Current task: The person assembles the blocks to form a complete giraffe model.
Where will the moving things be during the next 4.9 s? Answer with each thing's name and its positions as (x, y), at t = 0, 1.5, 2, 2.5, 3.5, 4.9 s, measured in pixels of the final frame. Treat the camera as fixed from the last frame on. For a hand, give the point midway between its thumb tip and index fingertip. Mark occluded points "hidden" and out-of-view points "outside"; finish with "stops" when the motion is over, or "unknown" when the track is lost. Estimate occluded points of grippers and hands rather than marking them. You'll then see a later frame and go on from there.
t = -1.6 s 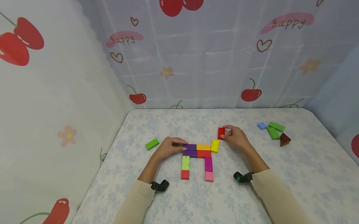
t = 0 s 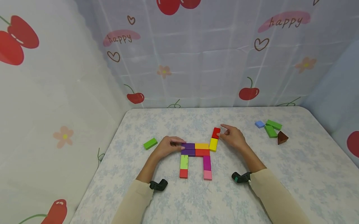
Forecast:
green rectangular block: (271, 131) (271, 131) (271, 131) (270, 130) (269, 128) (255, 138)
right hand: (221, 130) (220, 132) (228, 125) (253, 117) (270, 127) (256, 139)

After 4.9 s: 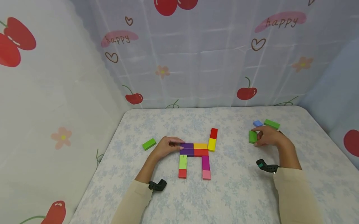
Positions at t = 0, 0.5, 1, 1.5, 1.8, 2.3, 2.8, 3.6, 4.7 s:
green rectangular block: (253, 137) (246, 133) (241, 133) (238, 132) (238, 131) (232, 128) (225, 125) (217, 123) (215, 124)
right hand: (254, 138) (248, 135) (244, 133) (242, 131) (241, 130) (236, 127) (228, 123) (220, 122) (219, 123)

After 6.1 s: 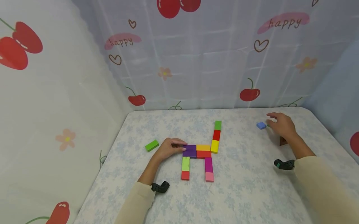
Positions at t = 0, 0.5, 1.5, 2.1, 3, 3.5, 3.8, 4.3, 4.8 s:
green rectangular block: hidden (275, 125) (250, 134) (245, 138) (241, 138) (239, 134) (239, 134) (237, 132) (234, 125)
right hand: (268, 117) (280, 126) (253, 136) (245, 137) (243, 138) (241, 132) (241, 132) (239, 130) (237, 124)

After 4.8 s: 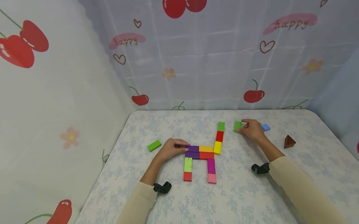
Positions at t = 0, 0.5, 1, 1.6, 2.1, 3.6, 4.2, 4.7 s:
green rectangular block: (238, 127) (235, 123) (231, 120) (224, 117) (221, 117) stops
right hand: (241, 125) (237, 121) (233, 118) (227, 116) (224, 117) (223, 117) (229, 117) (238, 120)

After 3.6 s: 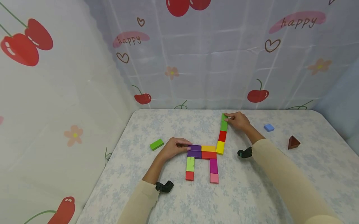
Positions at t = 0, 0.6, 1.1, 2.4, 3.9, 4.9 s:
small blue square block: (269, 128) (269, 128) (269, 128) (259, 126) (229, 113) (223, 111)
right hand: (226, 117) (232, 117) (241, 120) (262, 126) (235, 117) (228, 114)

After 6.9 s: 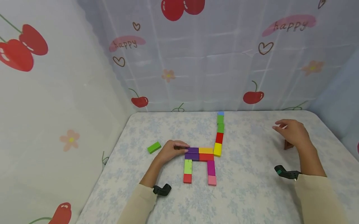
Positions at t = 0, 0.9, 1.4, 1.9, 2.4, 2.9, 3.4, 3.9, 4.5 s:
brown triangular block: (288, 145) (281, 141) (278, 138) (268, 135) (266, 135) (264, 134) (256, 122) (245, 115) (233, 116)

